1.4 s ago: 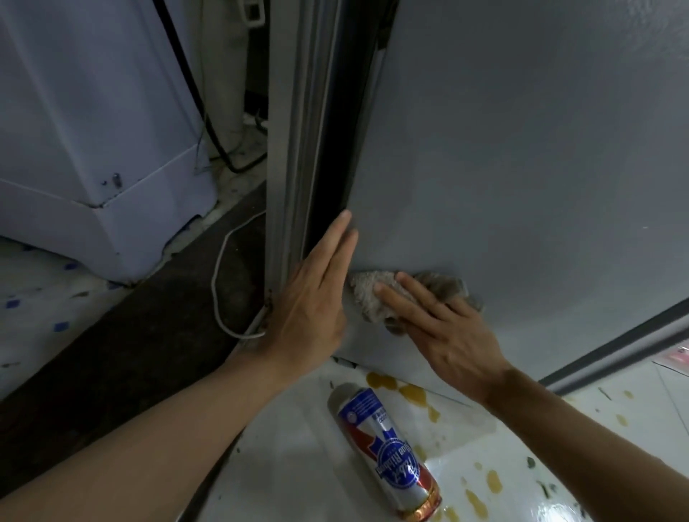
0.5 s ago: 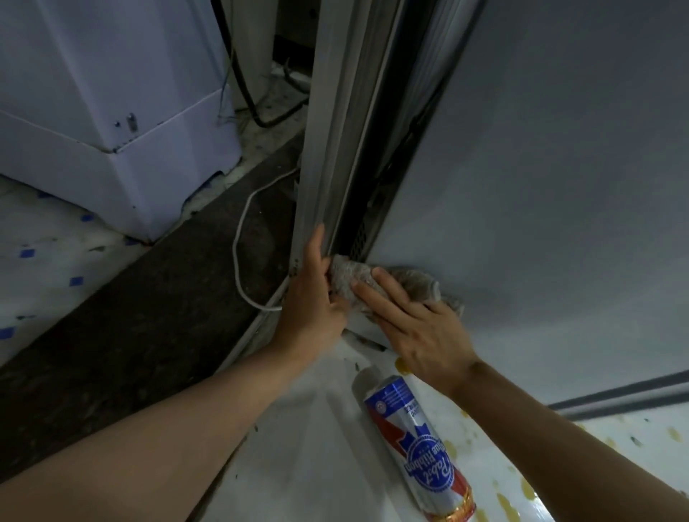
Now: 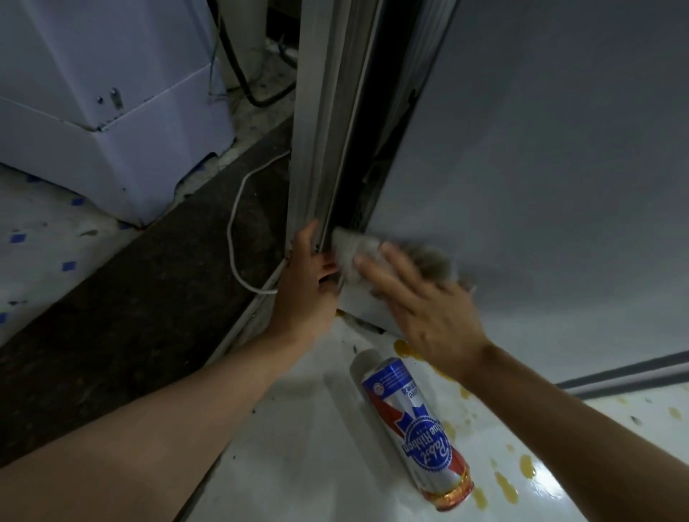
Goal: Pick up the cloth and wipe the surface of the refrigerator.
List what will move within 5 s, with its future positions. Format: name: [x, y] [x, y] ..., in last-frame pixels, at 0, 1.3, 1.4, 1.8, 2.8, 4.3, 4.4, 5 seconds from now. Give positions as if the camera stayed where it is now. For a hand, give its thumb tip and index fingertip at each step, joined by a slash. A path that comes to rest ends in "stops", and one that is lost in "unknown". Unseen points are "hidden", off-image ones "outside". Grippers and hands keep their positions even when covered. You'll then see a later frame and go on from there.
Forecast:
gray cleaning cloth: [390, 266] [473, 341] [489, 340] [606, 335] [527, 392] [511, 374] [495, 358] [448, 341]
left hand: [335, 277]/[318, 221] [444, 368]/[456, 283] [451, 375]/[471, 290] [459, 373]/[504, 307] [459, 373]/[525, 333] [377, 366]/[422, 308] [373, 358]/[418, 301] [338, 331]/[367, 271]
right hand: [402, 298]/[369, 269] [539, 380]/[475, 358] [542, 376]/[483, 356] [610, 367]/[594, 349] [547, 424]/[534, 414] [567, 411]/[537, 393] [537, 400]/[498, 374] [521, 388]/[464, 368]

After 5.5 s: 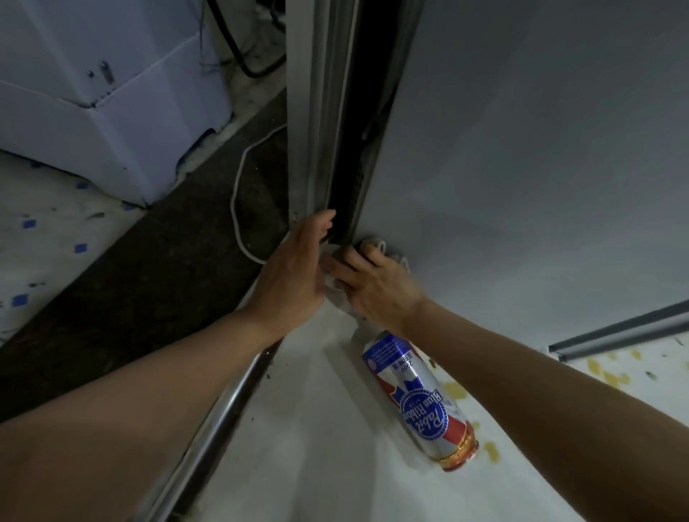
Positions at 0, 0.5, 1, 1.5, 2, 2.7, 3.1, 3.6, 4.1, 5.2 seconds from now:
gray cleaning cloth: [361, 267] [385, 289] [369, 277] [418, 300] [508, 335] [600, 354] outside outside hidden hidden
left hand: [318, 263]/[331, 209] [312, 286]/[330, 228] [332, 283]/[345, 221] [351, 291]/[359, 219] [400, 325]/[403, 256] [502, 339]/[523, 269] [585, 335]/[636, 258] outside unknown
right hand: [354, 299]/[339, 286] [421, 319]/[383, 306] [373, 304]/[351, 291] [460, 334]/[412, 316] [541, 370]/[492, 343] [624, 387]/[597, 363] outside outside unknown

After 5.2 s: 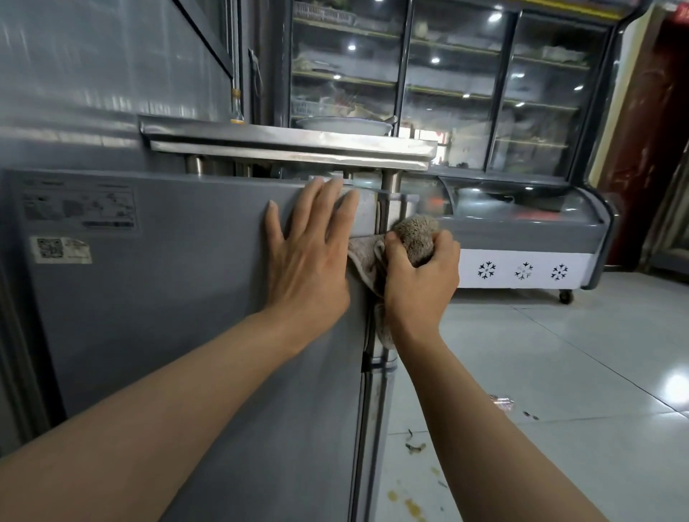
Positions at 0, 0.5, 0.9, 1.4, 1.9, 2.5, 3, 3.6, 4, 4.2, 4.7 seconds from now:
gray cleaning cloth: [396, 250] [381, 358] [380, 404] [365, 487] outside outside outside outside [525, 389] [590, 227] outside
left hand: [329, 268]/[349, 189] [317, 361]/[339, 305] [317, 418]/[340, 375] [306, 481]/[339, 443] outside/[330, 508] outside outside outside/[308, 509] [381, 367]/[393, 313] [474, 199]/[456, 183] [569, 24]/[576, 42]
right hand: [393, 231]/[412, 239] [373, 352]/[396, 346] [370, 396]/[390, 390] [361, 478]/[380, 469] outside outside outside outside/[413, 516] [546, 389]/[518, 349] [642, 237]/[584, 200] outside

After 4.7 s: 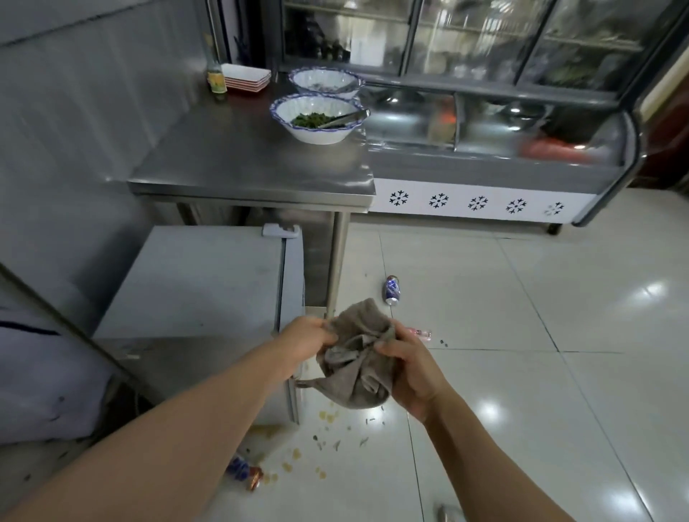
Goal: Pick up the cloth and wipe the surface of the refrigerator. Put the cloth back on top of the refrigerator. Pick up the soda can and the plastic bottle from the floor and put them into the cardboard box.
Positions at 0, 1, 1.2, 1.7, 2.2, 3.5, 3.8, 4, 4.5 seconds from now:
gray cleaning cloth: [355, 355] [283, 262] [283, 248] [262, 232] [266, 241] hidden hidden hidden hidden
left hand: [335, 339]/[342, 342] [277, 243]/[261, 236] [254, 243]/[255, 234] [240, 239]/[235, 235] [246, 276]/[238, 272] [250, 502]/[239, 496] [260, 494]/[243, 496] [261, 478]/[239, 487] [258, 467]/[231, 480]
right hand: [369, 348]/[358, 326] [300, 248]/[307, 252] [297, 231]/[307, 232] [276, 226]/[283, 228] [286, 256]/[278, 237] [295, 469]/[289, 444] [295, 473]/[289, 451] [298, 471]/[293, 451] [299, 469]/[294, 444]

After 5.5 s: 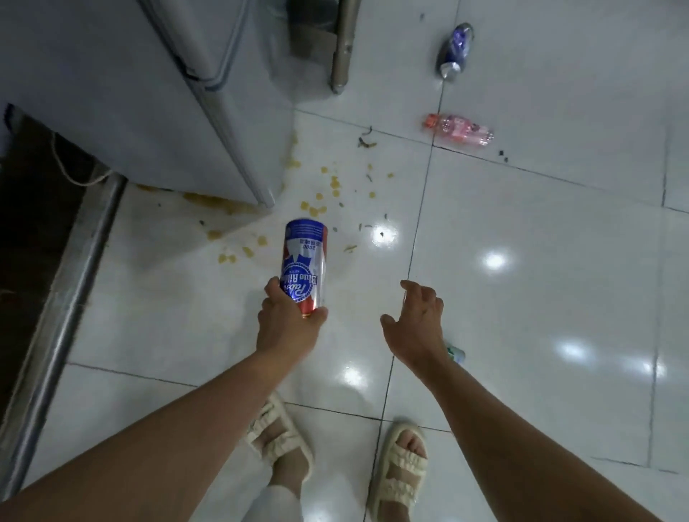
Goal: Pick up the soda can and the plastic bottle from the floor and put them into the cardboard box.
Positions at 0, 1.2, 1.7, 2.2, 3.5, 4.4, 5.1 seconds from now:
Pabst Blue Ribbon can: [304, 266] [404, 316] [419, 321] [611, 266] hidden hidden outside
pale food container with green label: [454, 353] [415, 343] [438, 343] [595, 318] outside outside outside
left hand: [325, 310]/[279, 277] [412, 345]/[389, 322] [432, 352]/[400, 326] [634, 331]/[561, 276] unknown
right hand: [388, 315]/[404, 279] [439, 364]/[450, 337] [465, 371]/[478, 348] outside unknown

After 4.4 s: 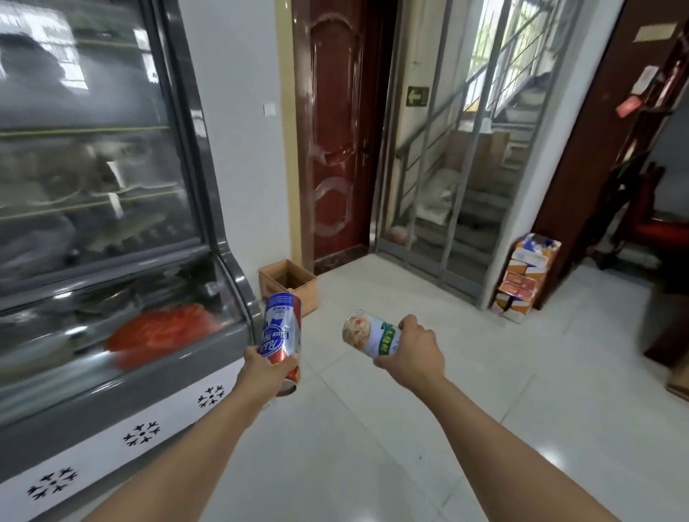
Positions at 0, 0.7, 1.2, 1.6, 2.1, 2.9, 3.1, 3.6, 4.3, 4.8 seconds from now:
Pabst Blue Ribbon can: [281, 339] [303, 231] [298, 204] [285, 204] [286, 221] [288, 281] [289, 290] [292, 290] [293, 277] [293, 277]
pale food container with green label: [375, 337] [357, 226] [332, 202] [315, 201] [307, 216] [296, 276] [296, 284] [296, 286] [292, 246] [292, 246]
left hand: [298, 354]/[264, 348] [311, 236]/[291, 239] [305, 207]/[290, 210] [293, 205]/[279, 210] [293, 221]/[284, 227] [295, 278]/[286, 285] [295, 287]/[286, 294] [295, 286]/[287, 292] [290, 237]/[284, 242] [288, 226]/[278, 234]
right hand: [375, 355]/[400, 330] [358, 237]/[370, 225] [334, 209]/[342, 200] [315, 205]/[322, 199] [306, 216]/[312, 213] [298, 276]/[297, 270] [298, 283]/[296, 278] [298, 283]/[296, 279] [298, 241]/[291, 237] [296, 228]/[289, 225]

